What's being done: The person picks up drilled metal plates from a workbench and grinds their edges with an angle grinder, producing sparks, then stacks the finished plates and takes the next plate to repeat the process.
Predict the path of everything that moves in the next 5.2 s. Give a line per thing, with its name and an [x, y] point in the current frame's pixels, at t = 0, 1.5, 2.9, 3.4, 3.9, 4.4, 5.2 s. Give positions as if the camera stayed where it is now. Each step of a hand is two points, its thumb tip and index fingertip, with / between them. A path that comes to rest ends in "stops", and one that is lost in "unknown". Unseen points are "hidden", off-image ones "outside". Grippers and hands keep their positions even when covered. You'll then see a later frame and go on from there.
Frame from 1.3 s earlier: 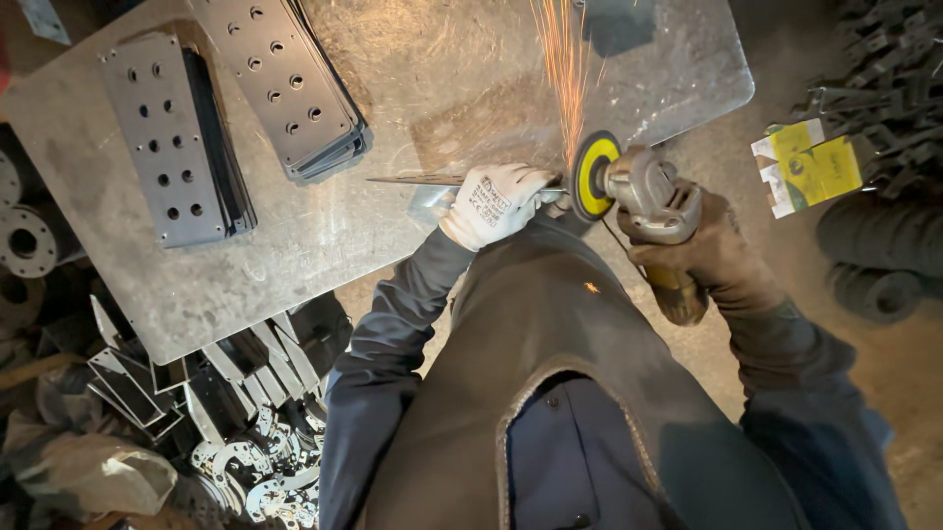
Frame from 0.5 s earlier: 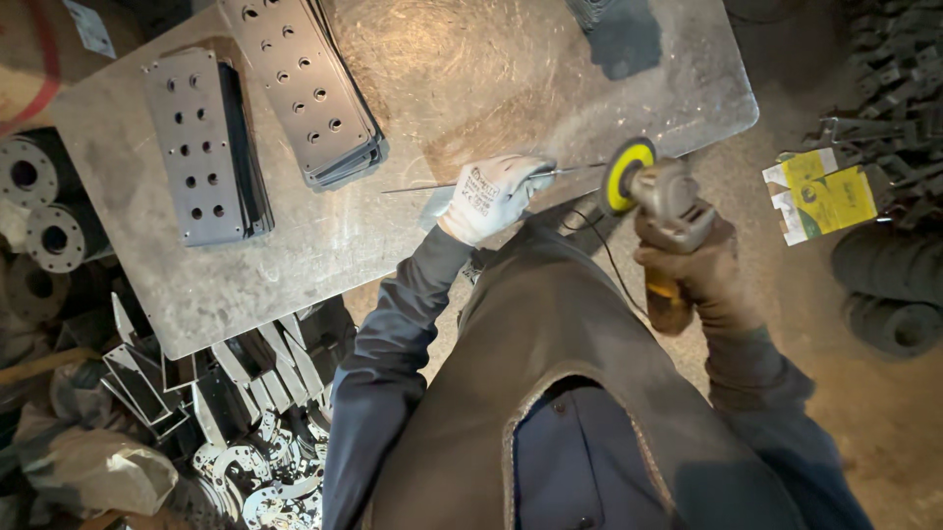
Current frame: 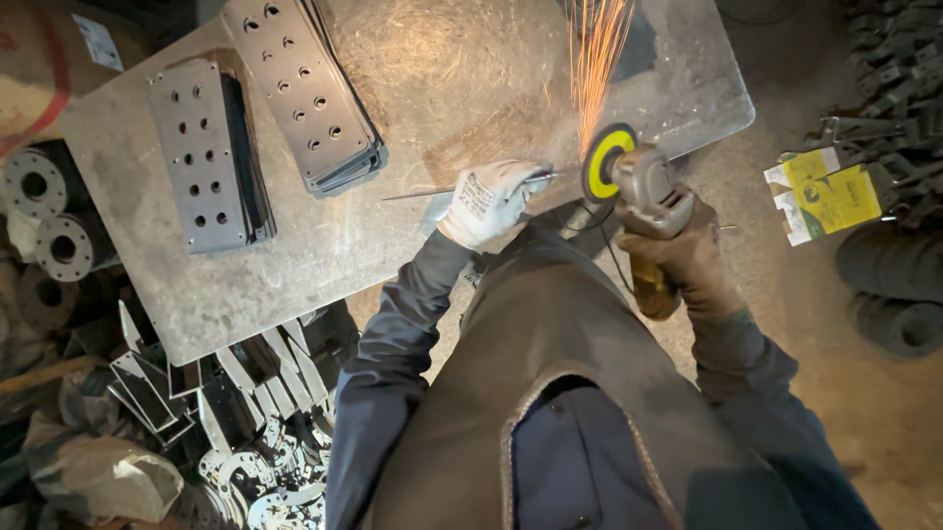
yellow angle grinder: [650, 206] [615, 152] [605, 153] [539, 148] [524, 143] [518, 138] [524, 123]
drilled rectangular metal plate: [486, 184] [487, 147] [410, 226] [445, 198] [328, 50] [326, 60] [331, 58]
left hand: [528, 189]/[545, 168] [480, 168]/[464, 162] [315, 266]/[328, 259] [361, 252]/[364, 239] [267, 151]/[268, 139] [273, 114]/[266, 108] [315, 170]/[328, 160]
right hand: [619, 241]/[635, 180] [593, 196]/[623, 109] [600, 180]/[600, 156] [539, 175]/[534, 178] [524, 177]/[518, 175] [513, 182]/[503, 172] [521, 157]/[522, 143]

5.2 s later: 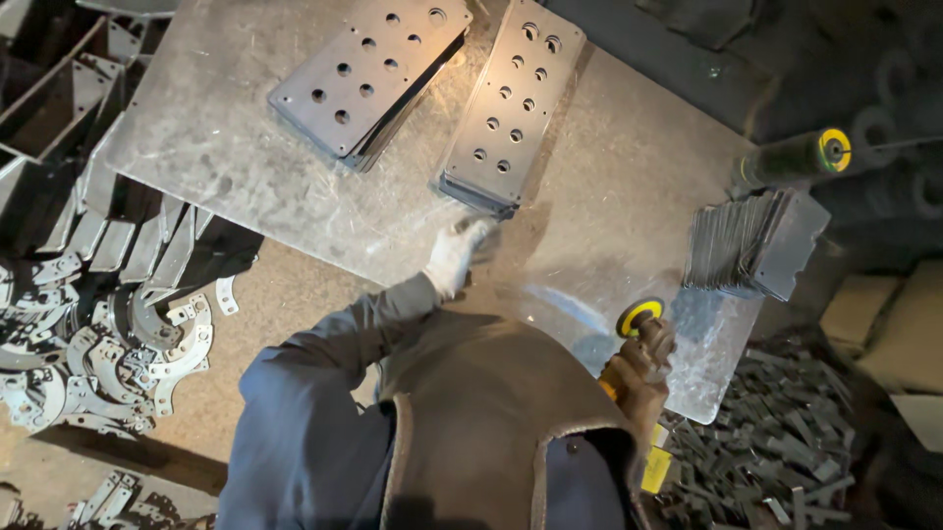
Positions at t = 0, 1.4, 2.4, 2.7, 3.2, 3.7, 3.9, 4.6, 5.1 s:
yellow angle grinder: [641, 346] [657, 350] [637, 355] [615, 328] [588, 351] [580, 360] [579, 362] [594, 361] [606, 371]
drilled rectangular metal plate: [373, 62] [373, 62] [373, 62] [373, 62] [373, 62] [373, 62] [367, 75] [375, 117] [348, 152]
left hand: [488, 222]/[494, 217] [643, 399]/[656, 384] [596, 410]/[605, 367] [559, 380]/[574, 342] [347, 179]/[326, 113] [336, 140]/[346, 111] [342, 146]/[341, 114] [357, 229]/[357, 186] [290, 230]/[290, 216]
right hand: [618, 362]/[625, 353] [619, 405]/[634, 378] [615, 372]/[628, 335] [593, 339]/[606, 314] [567, 351]/[583, 337] [552, 365]/[565, 353] [549, 369]/[569, 358] [563, 370]/[575, 360] [576, 378]/[591, 367]

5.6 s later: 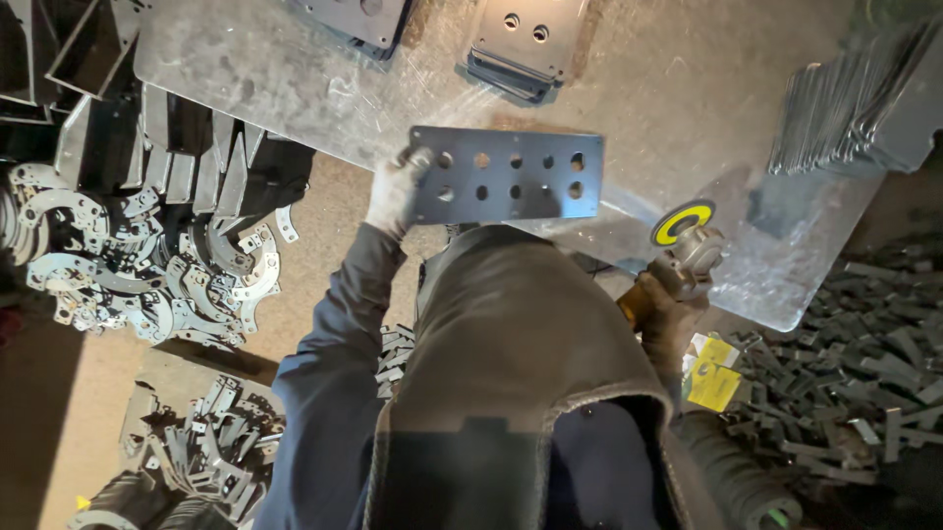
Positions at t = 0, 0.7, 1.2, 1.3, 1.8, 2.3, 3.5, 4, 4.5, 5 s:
yellow angle grinder: [678, 269] [677, 272] [683, 261] [677, 260] [681, 260] [687, 274] [712, 304] [678, 265] stops
drilled rectangular metal plate: [505, 175] [545, 183] [564, 195] [557, 193] [533, 198] [549, 207] [552, 193] [559, 187] [550, 186] [559, 195]
left hand: [429, 150]/[438, 150] [482, 160]/[480, 163] [539, 194]/[562, 178] [544, 199]/[568, 185] [559, 209]/[576, 190] [540, 205]/[563, 186] [539, 191]/[549, 176] [565, 201]/[585, 188] [559, 205]/[586, 187] [559, 199]/[574, 182]
right hand: [647, 279]/[664, 264] [643, 291]/[673, 266] [651, 303]/[686, 224] [638, 299]/[674, 226] [646, 305]/[675, 233] [650, 299]/[679, 255] [702, 299]/[721, 270] [644, 301]/[681, 249] [629, 294]/[684, 226] [641, 289]/[679, 253]

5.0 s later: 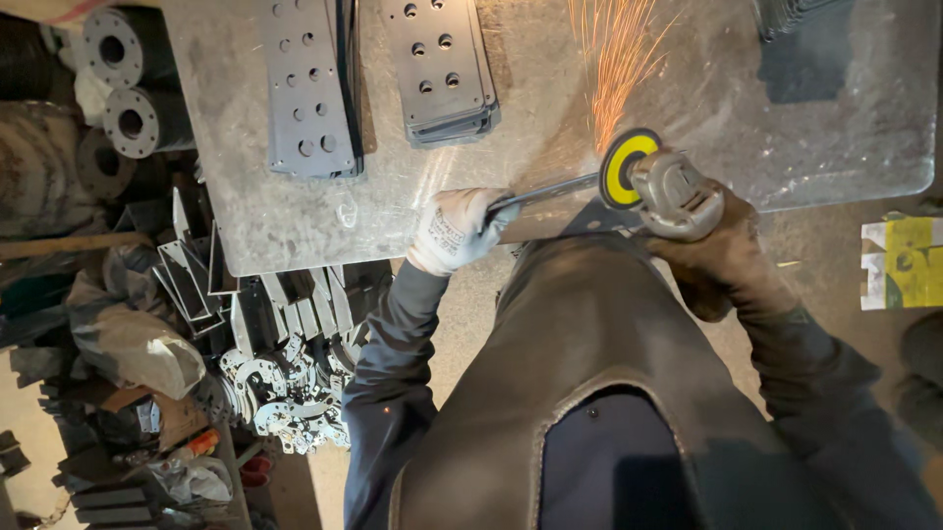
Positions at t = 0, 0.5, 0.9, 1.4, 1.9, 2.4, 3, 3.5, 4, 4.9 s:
yellow angle grinder: [675, 202] [716, 206] [739, 211] [749, 230] [750, 233] [756, 237] [758, 231] [755, 226] [749, 236] [742, 247]
drilled rectangular metal plate: [572, 184] [580, 180] [581, 183] [516, 200] [526, 183] [519, 192] [558, 194] [554, 200] stops
left hand: [505, 215]/[505, 197] [501, 209]/[496, 197] [489, 214]/[487, 203] [437, 219]/[431, 215] [557, 194]/[542, 179] [611, 187]/[607, 177] [629, 198]/[644, 178] [624, 206]/[636, 188] [610, 208]/[621, 192] [604, 227]/[623, 211]
right hand: [652, 246]/[677, 191] [687, 230]/[703, 201] [720, 213]/[727, 167] [723, 240]/[740, 184] [722, 246]/[737, 190] [722, 257]/[733, 217] [716, 261]/[764, 204] [717, 254]/[745, 200] [733, 252]/[725, 196] [721, 273]/[711, 239]

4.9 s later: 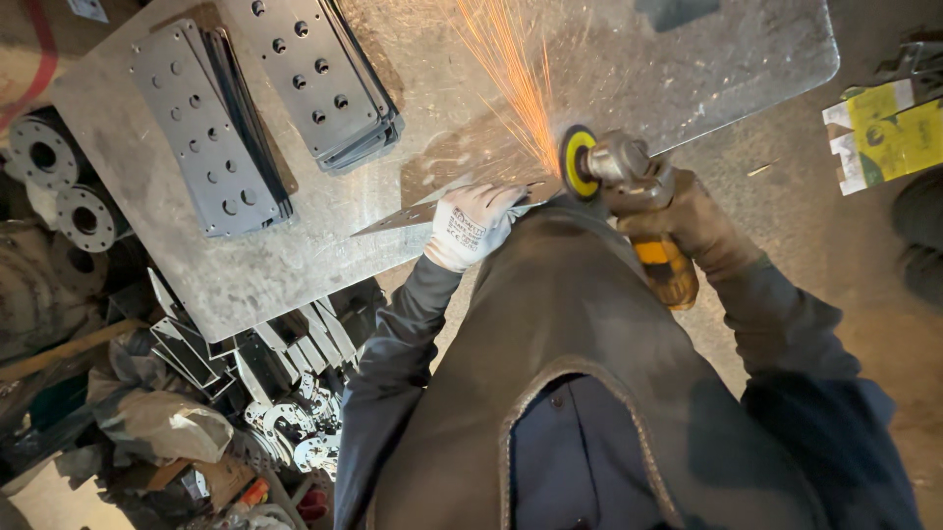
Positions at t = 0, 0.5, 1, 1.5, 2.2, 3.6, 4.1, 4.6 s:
yellow angle grinder: [638, 199] [645, 197] [639, 183] [663, 171] [664, 191] [490, 184] [539, 168] [467, 209]
drilled rectangular metal plate: [457, 203] [480, 186] [494, 172] [499, 177] [447, 153] [419, 194] [405, 214] [406, 233]
left hand: [509, 212]/[520, 193] [487, 196]/[494, 171] [519, 169]/[523, 146] [518, 181]/[520, 157] [421, 180]/[417, 157] [406, 214]/[397, 206] [382, 247]/[371, 238] [397, 249]/[385, 232]
right hand: [624, 230]/[609, 198] [629, 218]/[623, 166] [612, 227]/[662, 141] [629, 207]/[646, 157] [640, 215]/[640, 180] [487, 242]/[471, 153] [540, 202]/[526, 156] [486, 272]/[446, 188]

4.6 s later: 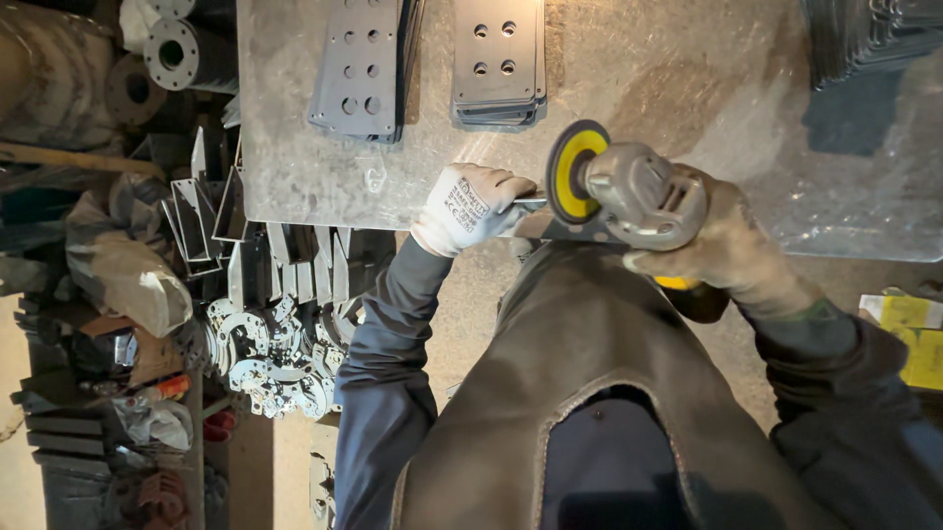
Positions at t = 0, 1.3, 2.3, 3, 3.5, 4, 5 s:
yellow angle grinder: [645, 202] [717, 212] [635, 206] [636, 190] [689, 196] [709, 206] [748, 231]
drilled rectangular metal plate: [545, 200] [576, 186] [557, 180] [549, 181] [554, 178] [558, 182] [563, 177]
left hand: [530, 211]/[526, 191] [486, 215]/[490, 197] [505, 211]/[505, 195] [489, 217]/[489, 198] [482, 219]/[482, 205] [470, 221]/[469, 207] [484, 212]/[484, 193]
right hand: [631, 266]/[634, 175] [700, 210]/[699, 196] [614, 259]/[632, 179] [617, 235]/[622, 183] [670, 219]/[671, 178] [693, 203]/[691, 186] [725, 250]/[728, 236]

